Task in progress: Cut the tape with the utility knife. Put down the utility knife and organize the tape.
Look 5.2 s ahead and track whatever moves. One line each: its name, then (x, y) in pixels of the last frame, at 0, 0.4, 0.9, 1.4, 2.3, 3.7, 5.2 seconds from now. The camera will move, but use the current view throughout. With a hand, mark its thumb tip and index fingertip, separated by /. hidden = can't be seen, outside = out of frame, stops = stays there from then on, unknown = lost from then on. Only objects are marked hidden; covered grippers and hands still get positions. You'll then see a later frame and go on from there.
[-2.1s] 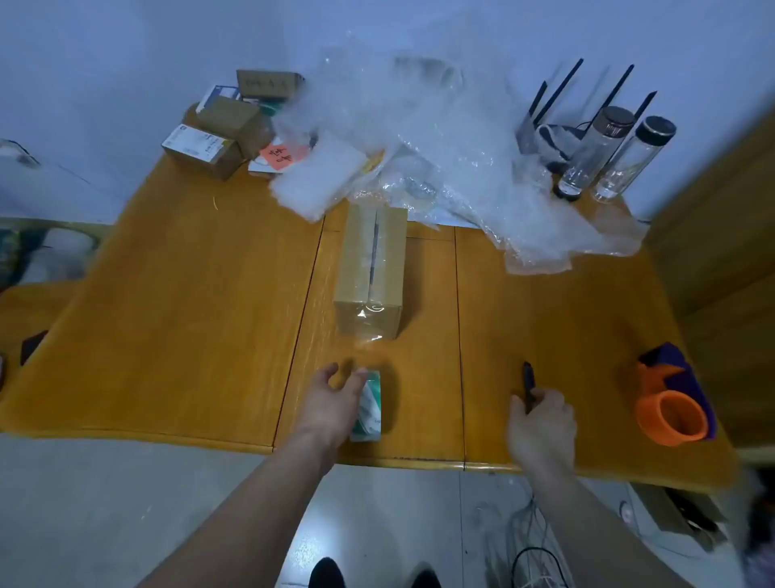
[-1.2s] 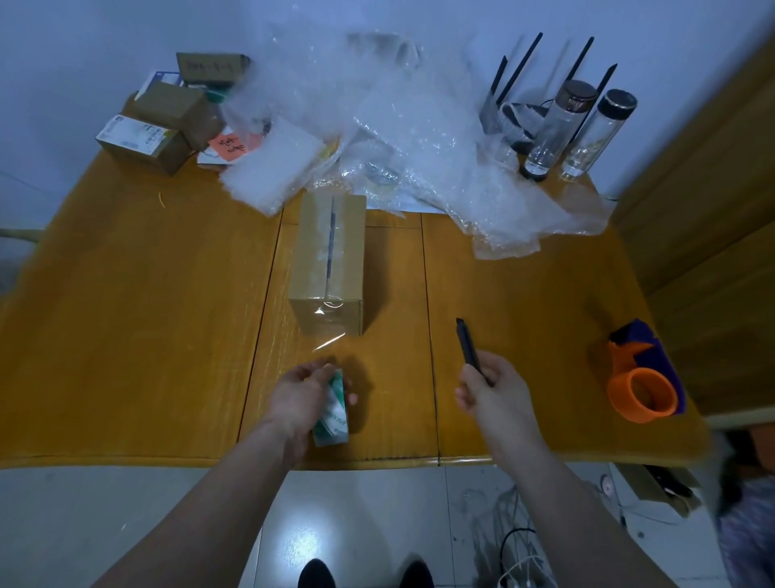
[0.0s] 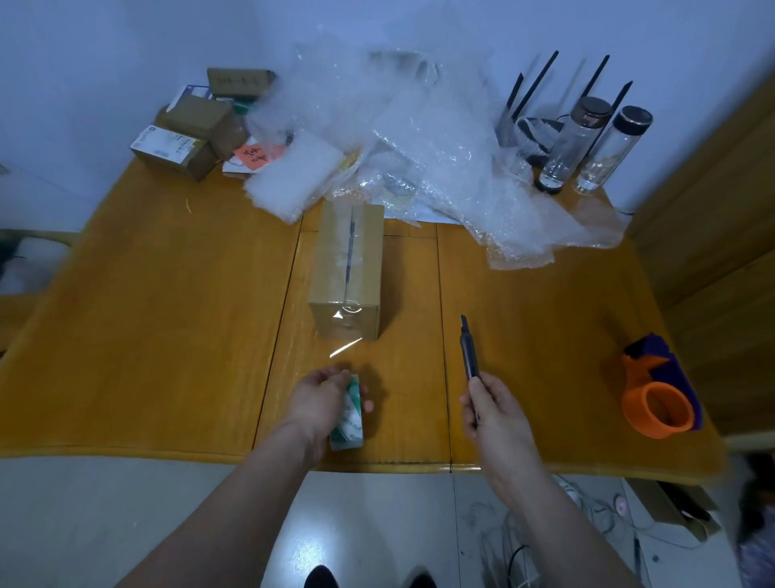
clear tape roll with green and white core: (348, 413) (344, 417) (344, 417) (345, 417) (344, 418) (336, 426) (334, 426)
black utility knife: (470, 361) (393, 295) (352, 325) (351, 350) (360, 354) (521, 372) hidden
left hand: (350, 370)/(348, 367) (346, 372)/(348, 370) (343, 373)/(351, 376) (343, 371)/(350, 374) (345, 370)/(351, 374) (333, 379)/(345, 387) (332, 381)/(345, 387)
right hand: (471, 379)/(463, 375) (400, 308)/(391, 316) (362, 322)/(354, 295) (363, 345)/(362, 324) (374, 342)/(365, 303) (517, 380)/(535, 384) (342, 344)/(336, 275)

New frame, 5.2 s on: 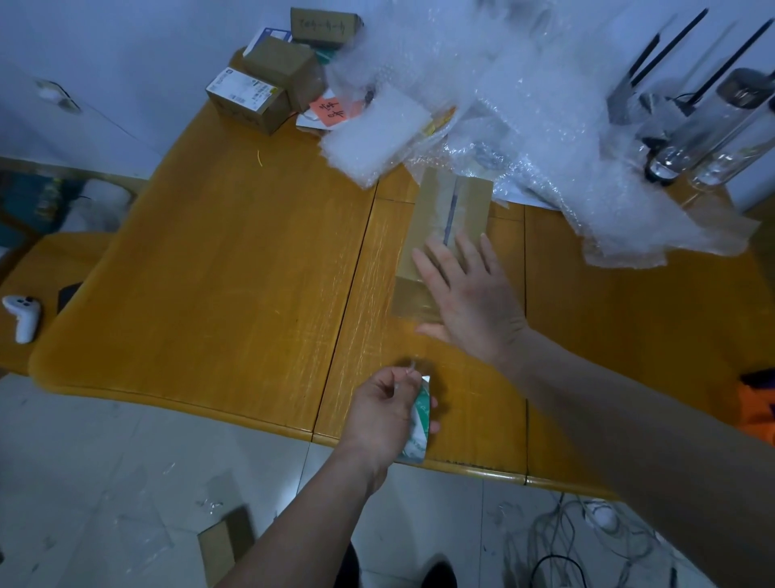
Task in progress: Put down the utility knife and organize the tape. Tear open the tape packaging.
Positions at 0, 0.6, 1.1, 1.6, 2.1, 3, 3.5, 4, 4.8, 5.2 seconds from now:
right hand: (424, 328)/(429, 251) (439, 297)/(445, 243) (440, 328)/(451, 264) (424, 312)/(448, 262) (440, 317)/(447, 262) unknown

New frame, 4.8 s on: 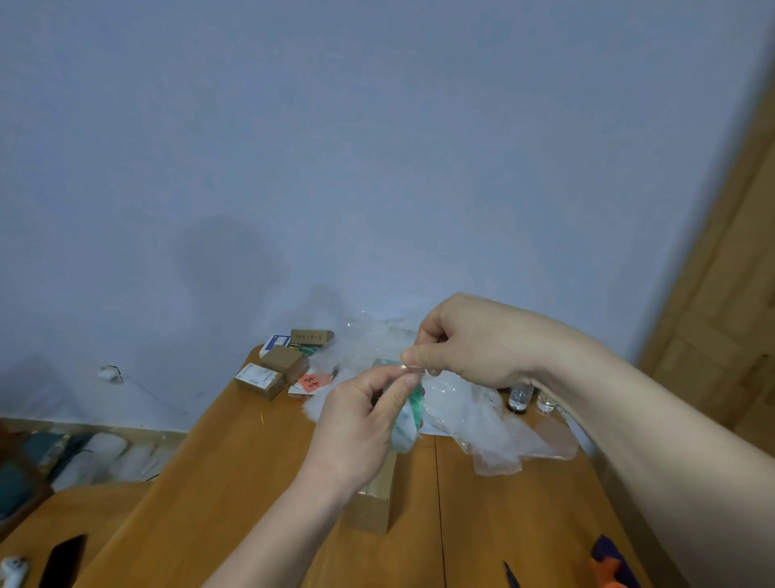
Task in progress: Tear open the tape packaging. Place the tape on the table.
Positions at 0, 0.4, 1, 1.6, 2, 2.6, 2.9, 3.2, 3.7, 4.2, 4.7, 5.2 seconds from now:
clear tape roll with green and white core: (406, 410) (395, 394) (382, 384) (365, 368) (375, 380) (398, 399) (401, 419) (408, 426) (429, 420) (465, 452) (525, 558) (559, 582)
left hand: (410, 374)/(427, 374) (409, 372)/(422, 365) (397, 366)/(409, 364) (404, 372)/(407, 377) (396, 366)/(401, 361) (401, 362)/(420, 362) (407, 374)/(423, 357) (418, 383)/(433, 364) (432, 398)/(388, 336) (473, 435)/(438, 388) (530, 550)/(533, 543) outside
right hand: (399, 354)/(425, 370) (393, 365)/(426, 367) (383, 359)/(405, 361) (386, 382)/(415, 340) (388, 325)/(418, 310) (414, 365)/(407, 364) (415, 354)/(394, 348) (406, 356)/(406, 367) (422, 372)/(422, 377) (495, 445)/(485, 455) (528, 577)/(516, 573) outside/(559, 587)

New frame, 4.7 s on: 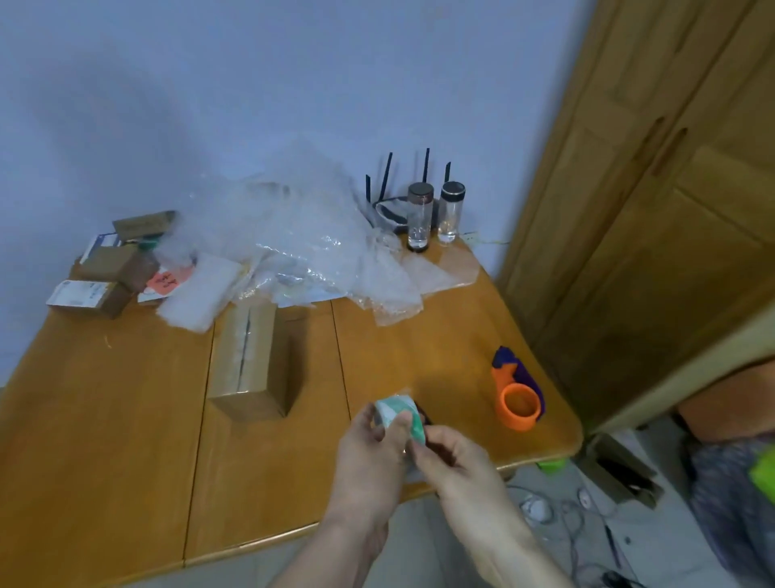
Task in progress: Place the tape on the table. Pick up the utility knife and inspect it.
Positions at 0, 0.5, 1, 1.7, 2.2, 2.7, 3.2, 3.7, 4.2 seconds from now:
clear tape roll with green and white core: (401, 423) (456, 412) (474, 398) (470, 403) stops
black utility knife: (422, 416) (422, 416) (422, 416) (422, 416) (422, 416) (422, 428) (384, 426) (373, 398) (370, 377)
left hand: (406, 411)/(406, 406) (460, 421)/(471, 422) (460, 420)/(459, 407) (458, 425)/(467, 409) (440, 437)/(445, 425) (413, 451)/(408, 434) (383, 434)/(403, 437) (365, 389)/(379, 393) (367, 354)/(398, 379)
right hand: (408, 438)/(396, 438) (462, 423)/(458, 413) (473, 425)/(466, 415) (465, 448)/(460, 433) (451, 487)/(445, 463) (435, 470)/(435, 441) (388, 444)/(383, 428) (374, 386)/(377, 399) (356, 371)/(349, 390)

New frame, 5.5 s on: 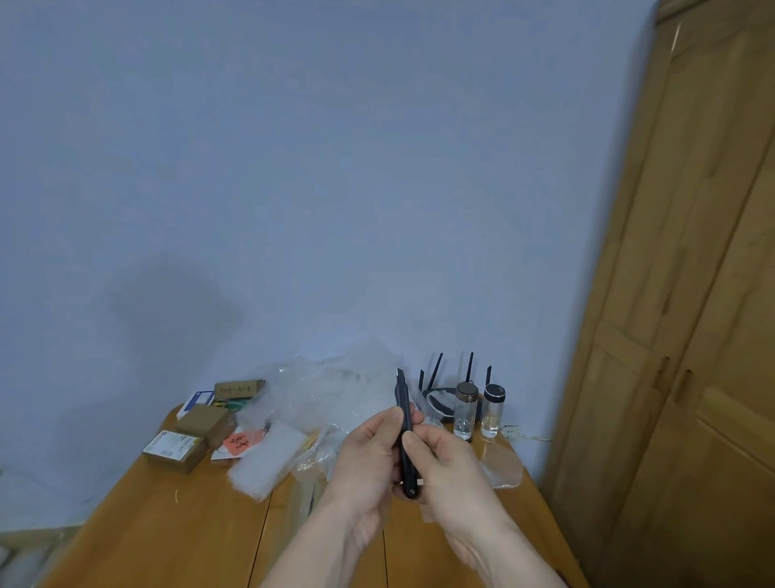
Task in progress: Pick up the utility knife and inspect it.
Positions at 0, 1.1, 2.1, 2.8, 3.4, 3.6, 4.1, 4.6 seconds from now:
black utility knife: (406, 434) (350, 501) (422, 456) (443, 487) outside outside outside outside
left hand: (401, 413)/(425, 420) (342, 465)/(366, 486) (424, 441)/(428, 448) (446, 507)/(447, 506) outside outside outside outside
right hand: (406, 438)/(391, 456) (341, 530)/(340, 501) (424, 473)/(414, 462) (428, 506)/(431, 519) outside outside stops

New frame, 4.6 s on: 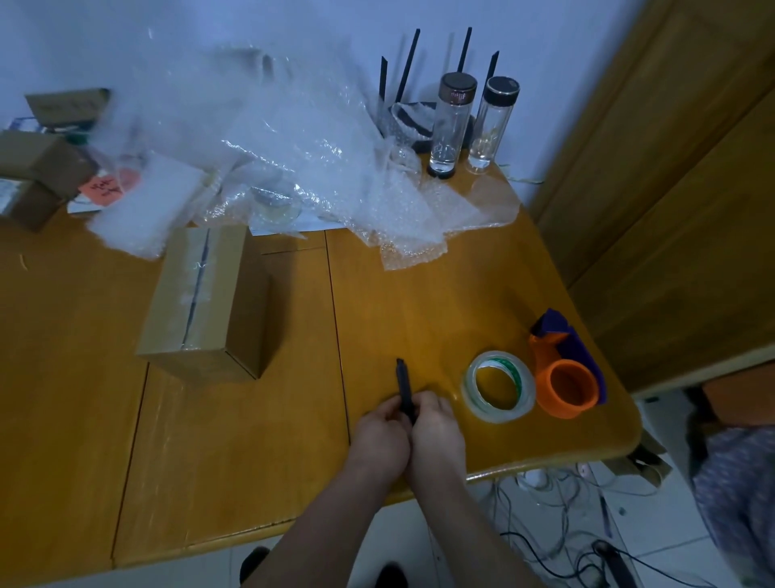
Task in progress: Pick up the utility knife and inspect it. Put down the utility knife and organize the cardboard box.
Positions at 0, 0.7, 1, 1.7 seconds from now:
long taped cardboard box: (203, 302) (203, 302) (205, 298) (214, 369)
left hand: (399, 414)/(404, 394) (202, 362)/(216, 350) (127, 327)/(126, 324) (147, 453)/(158, 413)
right hand: (405, 410)/(413, 396) (297, 349)/(318, 329) (217, 323)/(247, 305) (230, 430)/(251, 386)

